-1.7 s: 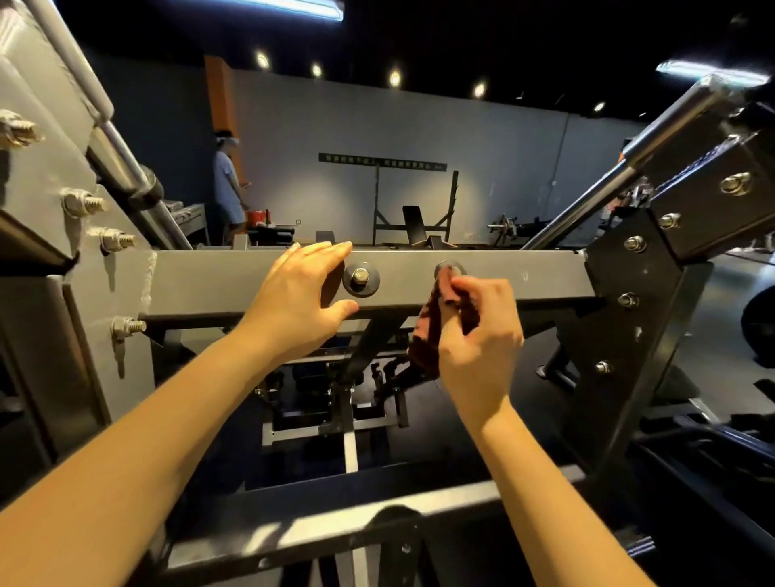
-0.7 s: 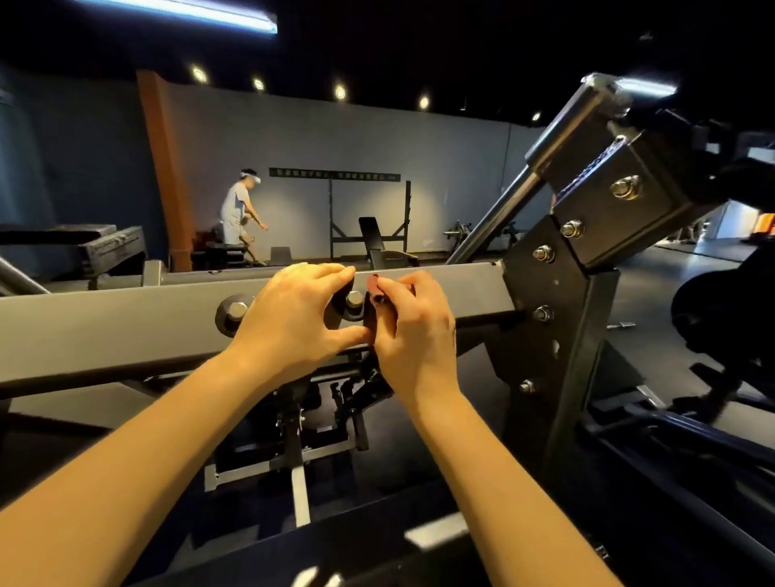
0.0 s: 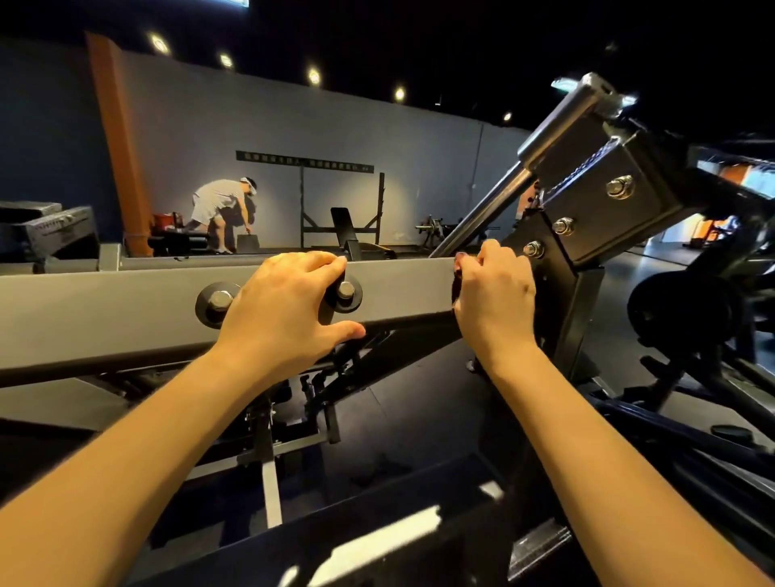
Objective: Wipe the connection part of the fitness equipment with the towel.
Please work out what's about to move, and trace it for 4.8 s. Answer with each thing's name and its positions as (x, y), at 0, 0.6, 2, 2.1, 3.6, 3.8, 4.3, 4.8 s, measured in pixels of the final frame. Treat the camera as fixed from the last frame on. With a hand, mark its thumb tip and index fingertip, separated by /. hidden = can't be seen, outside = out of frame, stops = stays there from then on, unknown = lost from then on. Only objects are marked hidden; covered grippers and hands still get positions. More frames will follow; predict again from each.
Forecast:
dark red towel: (459, 276) (454, 274) (555, 442) (560, 437) (532, 378) (538, 348) (542, 326) (533, 292)
left hand: (367, 324)/(343, 251) (369, 323)/(345, 251) (576, 427)/(549, 378) (590, 427)/(566, 387) (538, 369)/(538, 357) (537, 340)/(538, 318) (542, 334)/(541, 309) (530, 286)/(528, 259)
right hand: (470, 280)/(471, 265) (462, 278)/(460, 272) (616, 393)/(585, 375) (610, 385)/(587, 376) (581, 360)/(569, 345) (582, 348)/(576, 345) (585, 350)/(575, 359) (581, 353)/(569, 349)

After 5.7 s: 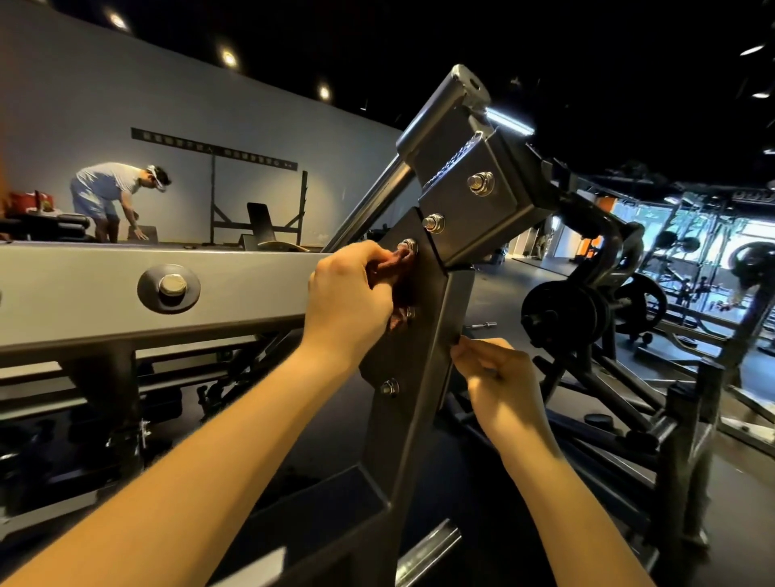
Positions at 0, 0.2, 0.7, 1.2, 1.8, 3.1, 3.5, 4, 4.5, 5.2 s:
dark red towel: (392, 276) (386, 273) (382, 271) (396, 292) (415, 439) (335, 506) (450, 567) outside (390, 580) (394, 551)
left hand: (386, 276)/(393, 257) (387, 263)/(392, 252) (377, 244)/(378, 245) (396, 275)/(402, 262) (407, 448)/(417, 429) (339, 489)/(334, 482) (461, 586)/(444, 540) outside/(400, 576) (355, 584)/(356, 531) outside
right hand: (452, 352)/(442, 352) (451, 351)/(437, 351) (452, 350)/(438, 359) (459, 360)/(439, 359) (461, 371)/(445, 345) (408, 521)/(396, 522) (471, 562)/(442, 560) (438, 582)/(433, 569) (396, 559)/(401, 557) (394, 538)/(400, 537)

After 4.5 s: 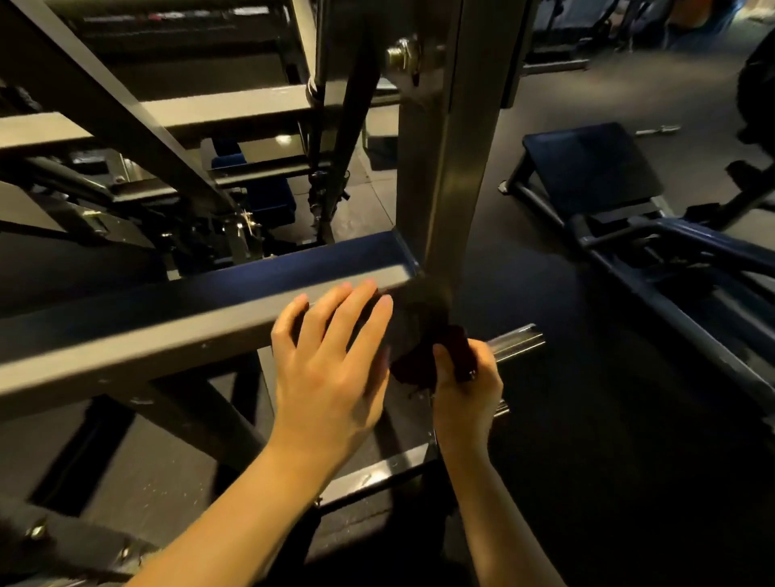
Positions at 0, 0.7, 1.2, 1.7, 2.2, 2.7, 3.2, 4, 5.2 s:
dark red towel: (430, 359) (434, 332) (442, 370) (437, 396) (427, 405) (429, 422) (431, 430) (435, 422) (427, 429)
left hand: (376, 352)/(376, 300) (383, 368)/(387, 395) (409, 381)/(406, 364) (417, 374)/(418, 369) (415, 368)/(416, 362) (416, 370)/(416, 364) (414, 370)/(414, 364) (413, 389)/(407, 372) (419, 393)/(419, 388)
right hand: (441, 342)/(446, 341) (434, 319)/(445, 320) (444, 363)/(457, 355) (440, 386)/(444, 388) (432, 393)/(439, 401) (437, 405)/(444, 409) (435, 415)/(441, 420) (440, 410)/(443, 410) (437, 414)/(439, 421)

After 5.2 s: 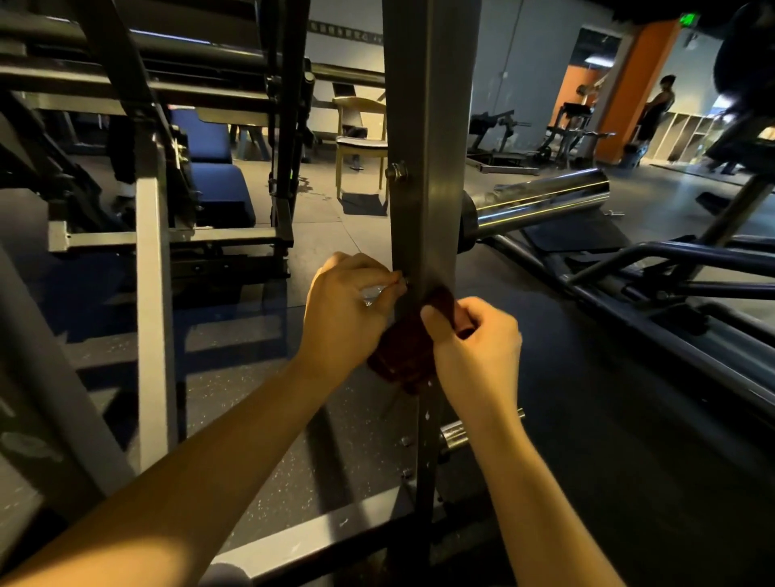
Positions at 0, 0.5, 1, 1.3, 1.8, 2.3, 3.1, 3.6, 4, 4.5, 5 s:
dark red towel: (409, 343) (424, 342) (426, 382) (422, 439) (423, 406) (427, 399) (415, 454) (421, 463) (415, 519) (433, 453) (434, 458)
left hand: (396, 283)/(395, 277) (396, 308)/(392, 275) (409, 371)/(402, 337) (415, 392)/(402, 354) (411, 383)/(402, 356) (406, 388)/(405, 362) (414, 398)/(405, 375) (420, 403)/(407, 385) (427, 424)/(413, 402) (426, 423)/(408, 401) (424, 420)/(413, 407)
right hand: (429, 306)/(434, 325) (442, 310)/(443, 320) (441, 357)/(437, 367) (434, 413)/(436, 413) (430, 384)/(432, 393) (432, 375)/(436, 389) (426, 429)/(425, 429) (435, 443)/(435, 437) (425, 503)/(430, 509) (446, 445)/(448, 436) (445, 454)/(451, 447)

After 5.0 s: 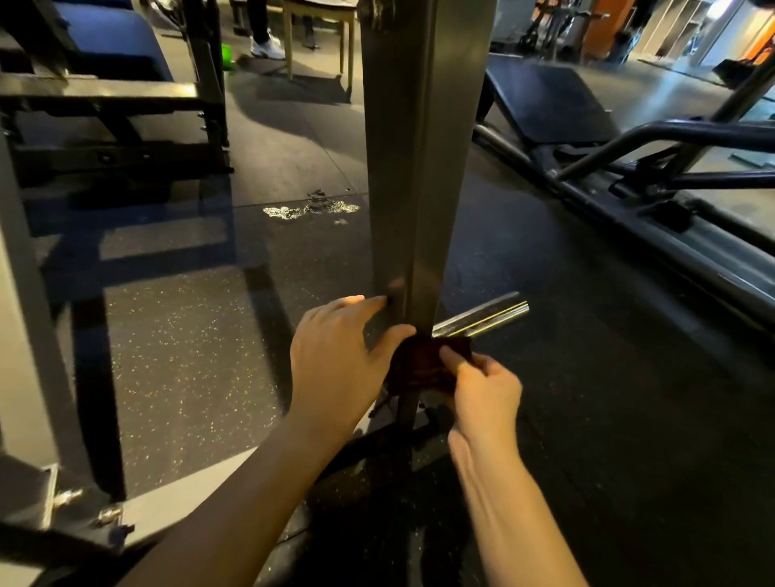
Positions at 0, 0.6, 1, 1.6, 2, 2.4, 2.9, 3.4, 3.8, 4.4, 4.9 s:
dark red towel: (424, 363) (426, 350) (445, 231) (420, 356) (422, 268) (420, 309) (404, 382) (364, 450) (338, 429) (333, 411) (284, 444)
left hand: (414, 312)/(397, 298) (412, 315)/(394, 291) (399, 236)/(395, 223) (408, 338)/(401, 331) (403, 273)/(394, 236) (389, 272)/(379, 243) (360, 357)/(353, 336) (315, 433)/(304, 409) (272, 484)/(249, 464) (257, 481)/(234, 454) (256, 479)/(233, 451)
right hand: (439, 358)/(446, 348) (448, 326)/(454, 317) (468, 202)/(482, 195) (428, 331)/(441, 309) (448, 249)/(454, 253) (435, 286)/(445, 280) (416, 361)/(425, 357) (373, 439)/(379, 420) (333, 447)/(331, 431) (337, 413)/(337, 406) (295, 488)/(281, 471)

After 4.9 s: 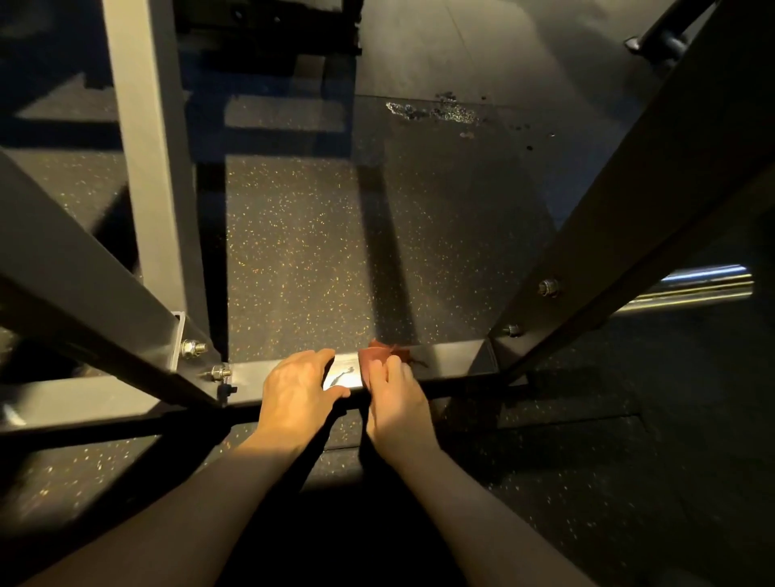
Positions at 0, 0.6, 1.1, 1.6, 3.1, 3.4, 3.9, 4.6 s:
dark red towel: (381, 359) (424, 354) (310, 373) (331, 369) (208, 431) (174, 413) (153, 407) (136, 410)
left hand: (349, 384)/(330, 350) (348, 384)/(330, 354) (267, 414)/(255, 382) (209, 392)/(161, 395) (136, 424)/(111, 371) (142, 419)/(132, 411) (113, 404)/(95, 369) (90, 404)/(70, 374)
right hand: (385, 406)/(374, 385) (426, 388)/(417, 357) (309, 417)/(301, 388) (321, 404)/(314, 374) (227, 421)/(208, 418) (189, 415)/(188, 392) (169, 385)/(163, 366) (78, 267)/(49, 283)

